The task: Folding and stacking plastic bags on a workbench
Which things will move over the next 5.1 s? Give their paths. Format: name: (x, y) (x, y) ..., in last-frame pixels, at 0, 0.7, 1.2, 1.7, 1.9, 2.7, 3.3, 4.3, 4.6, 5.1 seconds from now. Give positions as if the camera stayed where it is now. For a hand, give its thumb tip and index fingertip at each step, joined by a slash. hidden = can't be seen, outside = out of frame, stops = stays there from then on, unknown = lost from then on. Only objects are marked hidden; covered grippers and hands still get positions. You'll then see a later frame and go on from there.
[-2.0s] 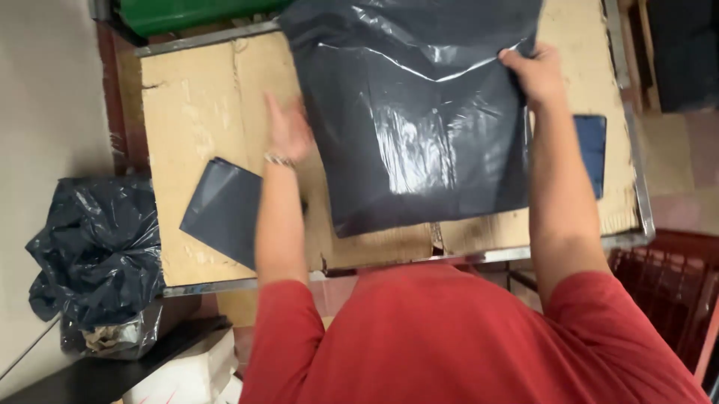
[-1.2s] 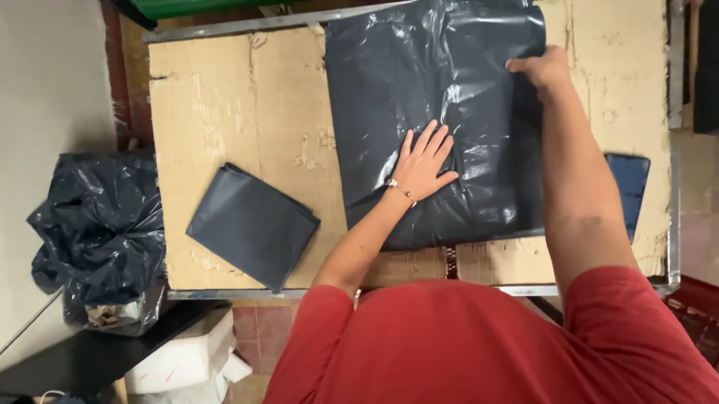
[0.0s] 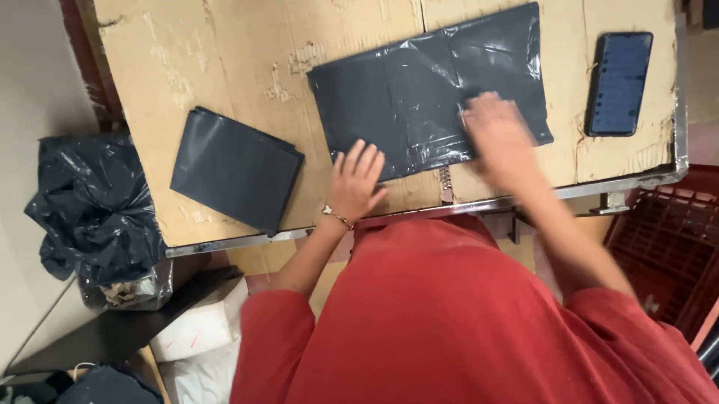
black plastic bag: (429, 95) (481, 106) (504, 106) (333, 119) (288, 131) (283, 178) (606, 261) (677, 286) (691, 290) outside
left hand: (386, 183)/(378, 153) (409, 64)/(418, 98) (452, 89)/(441, 74) (216, 154)/(198, 156) (191, 144)/(171, 148) (247, 237)/(251, 218) outside outside (706, 358)/outside (523, 286)/(535, 256)
right hand: (467, 168)/(460, 119) (499, 165)/(487, 166) (496, 154)/(502, 159) (330, 164)/(336, 143) (274, 176)/(276, 162) (309, 245)/(326, 184) outside outside outside outside

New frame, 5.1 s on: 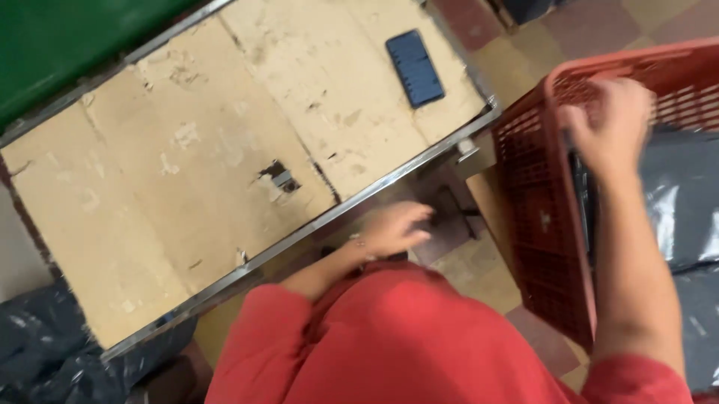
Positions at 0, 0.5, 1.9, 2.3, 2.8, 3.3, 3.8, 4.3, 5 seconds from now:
black plastic bag: hidden hidden hidden hidden hidden (96, 57) (140, 170) (190, 224) (178, 237)
black plastic bag: hidden hidden hidden hidden hidden (244, 59) (364, 112) stops
left hand: (429, 238)/(430, 211) (238, 255)/(236, 247) (173, 155)/(175, 155) (105, 115)/(126, 115) (77, 76)/(110, 85) (84, 101)/(101, 94) (142, 216)/(157, 226) (179, 292)/(169, 290) (183, 275)/(186, 278)
right hand: (566, 114)/(591, 105) (408, 105)/(438, 67) (284, 106)/(288, 81) (268, 30)/(278, 17) outside (263, 1)/(264, 9) (273, 158)/(261, 185) (274, 191)/(278, 182) (251, 201)/(260, 195)

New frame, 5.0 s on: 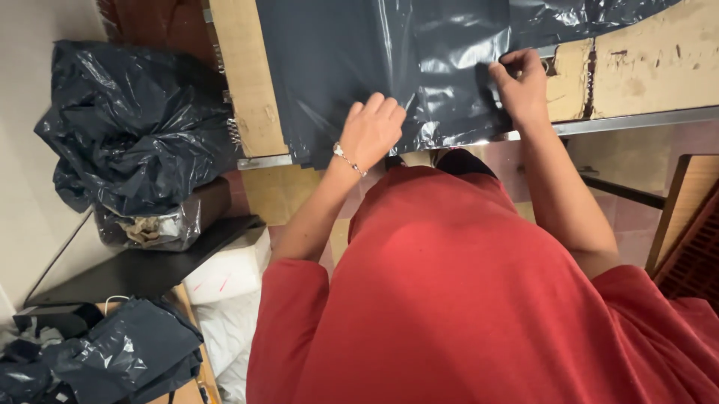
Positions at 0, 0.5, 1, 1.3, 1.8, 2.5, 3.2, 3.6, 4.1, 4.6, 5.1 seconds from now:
black plastic bag: (388, 70) (376, 70) (388, 68) (381, 63) (366, 44) (395, 75) outside outside outside outside outside
left hand: (383, 121)/(390, 127) (458, 166)/(462, 153) (285, 76)/(263, 83) (280, 67)/(269, 62) (345, 93)/(302, 61) (281, 261)/(295, 247) outside outside outside outside (290, 17)/outside
right hand: (494, 64)/(504, 61) (466, 26)/(481, 13) (473, 73)/(504, 40) (467, 43)/(503, 24) (450, 51)/(476, 44) (555, 157)/(536, 141) outside outside outside outside (491, 43)/(470, 14)

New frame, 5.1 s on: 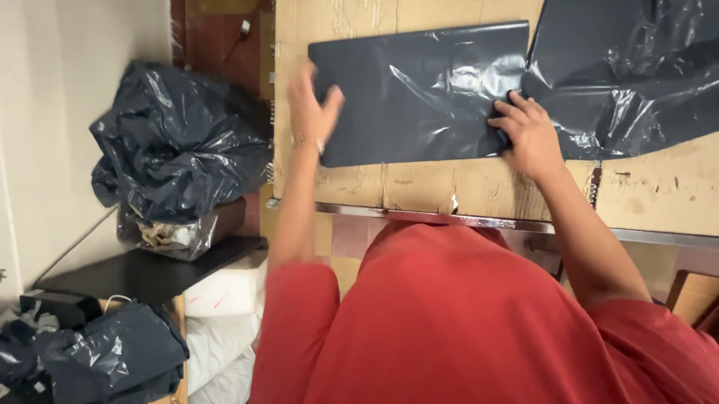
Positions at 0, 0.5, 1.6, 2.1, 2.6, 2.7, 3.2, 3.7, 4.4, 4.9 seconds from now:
black plastic bag: (418, 95) (409, 126) (382, 149) stops
black plastic bag: (629, 73) (629, 73) (629, 73) (557, 53) (534, 54) (543, 47) (521, 104) (536, 103) (560, 94) (563, 162)
left hand: (339, 95)/(317, 70) (387, 205)/(379, 203) (344, 116)/(335, 111) (532, 68)/(510, 84) (509, 107)/(501, 101) (506, 106)/(497, 89) (472, 158)/(444, 149) (489, 148)/(481, 146) (507, 156)/(489, 155) (507, 247)/(490, 228)
right hand: (507, 148)/(492, 123) (389, 206)/(379, 187) (583, 183)/(580, 175) outside outside outside (677, 199)/(708, 184) (682, 196)/(691, 175) outside outside

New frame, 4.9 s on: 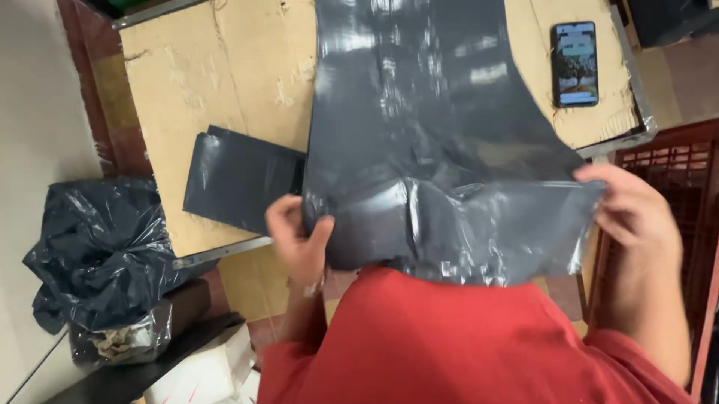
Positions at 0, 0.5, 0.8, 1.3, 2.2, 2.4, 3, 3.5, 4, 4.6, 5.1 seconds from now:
black plastic bag: (427, 140) (428, 27) (403, 43) (405, 33) (419, 32) (419, 25) (429, 80) (439, 83) (483, 99) (492, 100) (348, 124)
left hand: (325, 216)/(305, 205) outside (318, 8)/(299, 10) (317, 3)/(303, 4) (434, 20)/(422, 10) (385, 1)/(403, 8) (335, 69)/(324, 54) (412, 159)/(404, 157) (429, 63)/(421, 85) (455, 73)/(442, 63) (259, 125)/(240, 124)
right hand: (598, 198)/(601, 193) outside outside outside outside outside (524, 96)/(507, 86) (418, 156)/(406, 117) (513, 131)/(502, 139) (506, 135)/(496, 142) (368, 143)/(373, 132)

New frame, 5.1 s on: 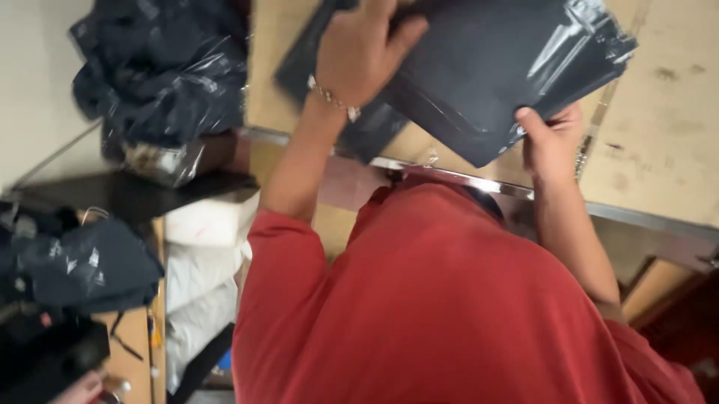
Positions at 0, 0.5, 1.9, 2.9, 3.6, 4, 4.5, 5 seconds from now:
black plastic bag: (500, 67) (385, 70) outside outside outside outside outside hidden
left hand: (424, 29)/(399, 13) (323, 28)/(301, 22) outside (511, 117)/(504, 122) (603, 93)/(588, 100) (613, 98)/(599, 102) (611, 98)/(599, 102) (539, 102)/(534, 96)
right hand: (520, 109)/(531, 97) (388, 114)/(401, 101) outside outside outside outside outside (590, 66)/(599, 37)

